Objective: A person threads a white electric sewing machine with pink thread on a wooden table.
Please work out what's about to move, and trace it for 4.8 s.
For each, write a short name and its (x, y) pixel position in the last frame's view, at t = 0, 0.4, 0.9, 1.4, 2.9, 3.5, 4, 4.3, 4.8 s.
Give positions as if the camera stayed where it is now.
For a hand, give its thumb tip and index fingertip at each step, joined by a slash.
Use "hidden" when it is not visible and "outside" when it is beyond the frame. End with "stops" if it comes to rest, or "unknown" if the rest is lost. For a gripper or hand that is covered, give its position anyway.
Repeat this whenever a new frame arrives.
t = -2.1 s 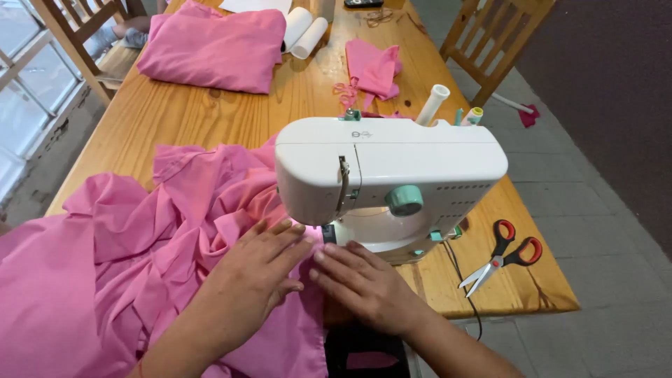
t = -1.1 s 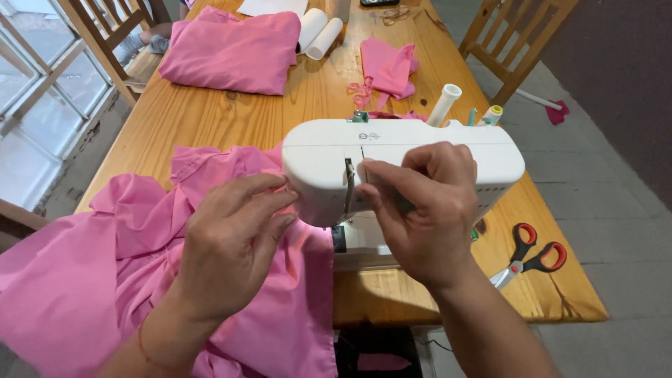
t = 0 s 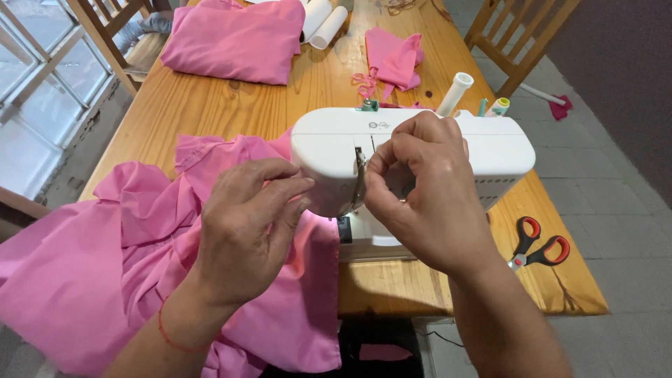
short piece of pale thread: (366, 166) (369, 169) (369, 186) (389, 200) (393, 269) (486, 271) hidden hidden hidden
left hand: (301, 197)/(307, 183) (314, 203)/(323, 193) (354, 216)/(374, 187) (352, 218)/(360, 215) (387, 270)/(395, 273) (388, 302)/(395, 301) (354, 303)/(357, 296) (288, 287)/(280, 308) (256, 286)/(239, 283)
right hand: (372, 174)/(373, 178) (380, 188)/(377, 192) (379, 188)/(379, 192) (433, 189)/(425, 184) (426, 316)/(423, 319) (500, 261)/(498, 268) (552, 152)/(556, 133) (521, 140)/(521, 133) (454, 199)/(454, 208)

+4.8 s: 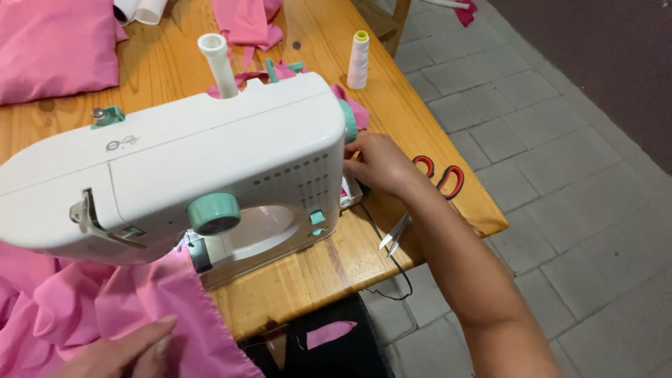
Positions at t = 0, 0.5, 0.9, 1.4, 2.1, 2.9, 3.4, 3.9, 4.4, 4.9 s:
empty white thread spool: (218, 65) (218, 65) (218, 65) outside (356, 192) stops
full pale thread spool: hidden (365, 156) (258, 265) (239, 270) (277, 266) (251, 281) (214, 23) (235, 35) (219, 72) hidden
long strand of pale pink thread: hidden hidden hidden hidden hidden hidden (259, 19) (270, 53) (248, 87) (160, 83)
left hand: (161, 333)/(144, 335) (230, 322)/(230, 313) (262, 275)/(269, 260) (243, 286)/(248, 264) (285, 279)/(286, 256) (227, 316)/(250, 274) (229, 10)/(239, 20) (239, 32)/(243, 25) (168, 37)/(180, 4) (156, 101)/(153, 105)
right hand: (344, 164)/(348, 172) (370, 143)/(373, 138) (245, 285)/(259, 252) outside (351, 183)/(362, 188) (262, 300)/(259, 268) (273, 28)/(272, 39) (279, 58)/(278, 64) (261, 94)/(263, 96) (161, 71)/(177, 81)

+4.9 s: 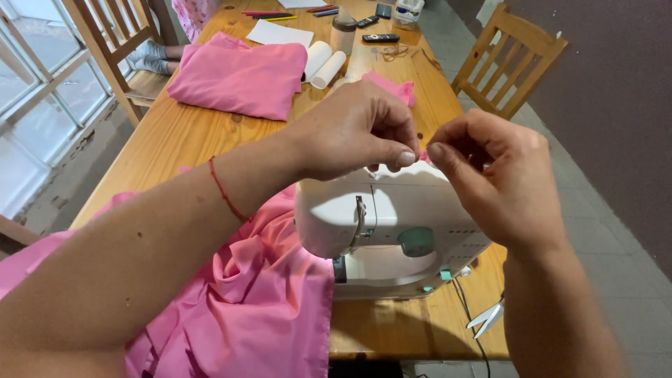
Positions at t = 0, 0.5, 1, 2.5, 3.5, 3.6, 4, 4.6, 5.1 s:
long strand of pale pink thread: (422, 153) (415, 151) (389, 142) (370, 150) (371, 157) (370, 157) (351, 158) (367, 153) (363, 141)
left hand: (411, 161)/(411, 163) (408, 150)/(406, 151) (376, 149)/(364, 163) (353, 145)/(348, 151) (372, 168)/(361, 173) (363, 169)/(361, 172) (308, 148)/(327, 163) (339, 141)/(331, 144) (345, 116)/(338, 128)
right hand: (429, 148)/(432, 155) (434, 147)/(428, 94) (392, 159)/(392, 139) (389, 153)/(388, 158) (373, 160)/(377, 156) (374, 159)/(377, 155) (382, 157)/(379, 158) (384, 155)/(382, 161) (388, 153)/(379, 158)

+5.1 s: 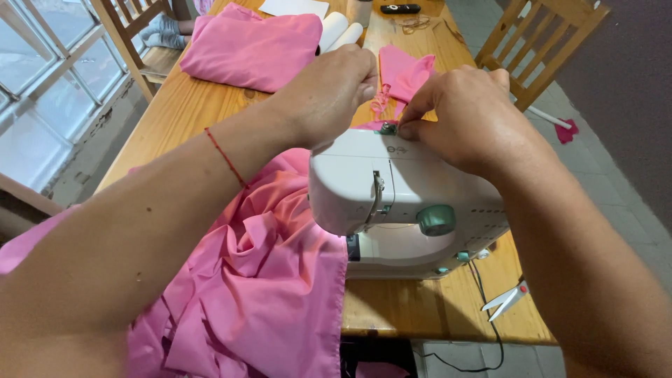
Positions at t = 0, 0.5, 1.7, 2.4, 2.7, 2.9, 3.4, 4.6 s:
long strand of pale pink thread: (385, 113) (368, 120) (395, 212) (382, 257) (373, 277) (377, 254) (364, 253) (330, 269)
left hand: (366, 86)/(359, 98) (296, 112)/(317, 117) (378, 269)/(385, 270) (377, 258)/(385, 240) (373, 259)/(380, 262) (366, 258)/(377, 256) (359, 264)/(365, 265) (322, 279)/(325, 275)
right hand: (411, 127)/(402, 132) (405, 124)/(403, 125) (442, 144)/(447, 159) (383, 268)/(377, 270) (373, 291)/(365, 286) (384, 258)/(382, 256) (371, 239)/(368, 238) (332, 253)/(329, 252)

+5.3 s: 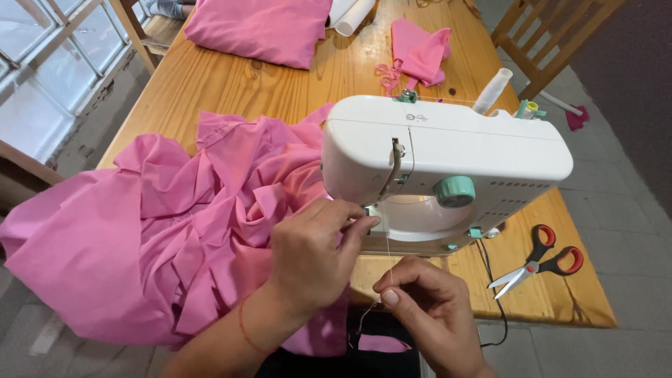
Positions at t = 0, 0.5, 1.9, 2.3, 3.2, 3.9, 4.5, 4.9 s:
long strand of pale pink thread: (388, 250) (390, 246) (440, 243) (434, 237) (390, 230) (390, 239) (389, 237) (434, 224)
left hand: (373, 217)/(359, 220) (373, 208)/(359, 223) (424, 249)/(429, 249) (424, 228)/(420, 234) (414, 308)/(427, 311) (368, 166)/(387, 167) (417, 168)/(400, 184) (433, 238)/(419, 240)
right hand: (384, 290)/(378, 293) (394, 287)/(388, 288) (453, 264)/(448, 272) (448, 244)/(443, 248) (405, 237)/(393, 227) (386, 260)/(375, 257) (401, 247)/(387, 245) (428, 230)/(426, 257)

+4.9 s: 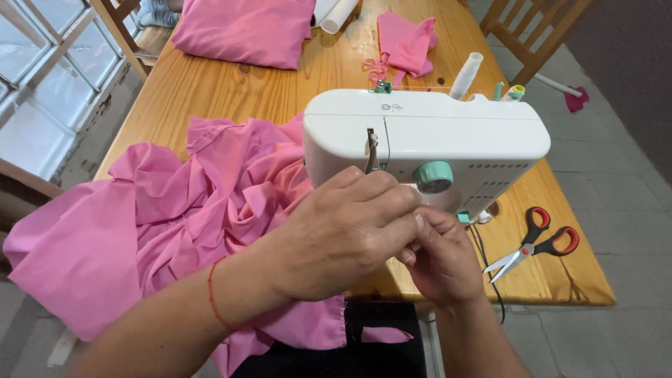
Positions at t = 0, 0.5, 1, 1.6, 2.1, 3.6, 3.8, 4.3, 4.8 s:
long strand of pale pink thread: (418, 212) (442, 230) (440, 212) (428, 192) (417, 175) (415, 197) (399, 187) (396, 193) (400, 194)
left hand: (414, 225)/(401, 228) (437, 225)/(446, 213) (422, 204)/(414, 210) (417, 180)/(417, 193) (409, 173)/(401, 185) (404, 192)/(425, 194) (385, 185)/(406, 195) (374, 189)/(373, 202) (388, 192)/(378, 209)
right hand: (415, 219)/(415, 245) (421, 241)/(418, 260) (460, 217)/(450, 214) (470, 219)/(490, 182) (433, 177)/(436, 176) (402, 204)/(401, 198) (405, 208)/(397, 201) (403, 212)/(395, 201) (407, 208)/(412, 200)

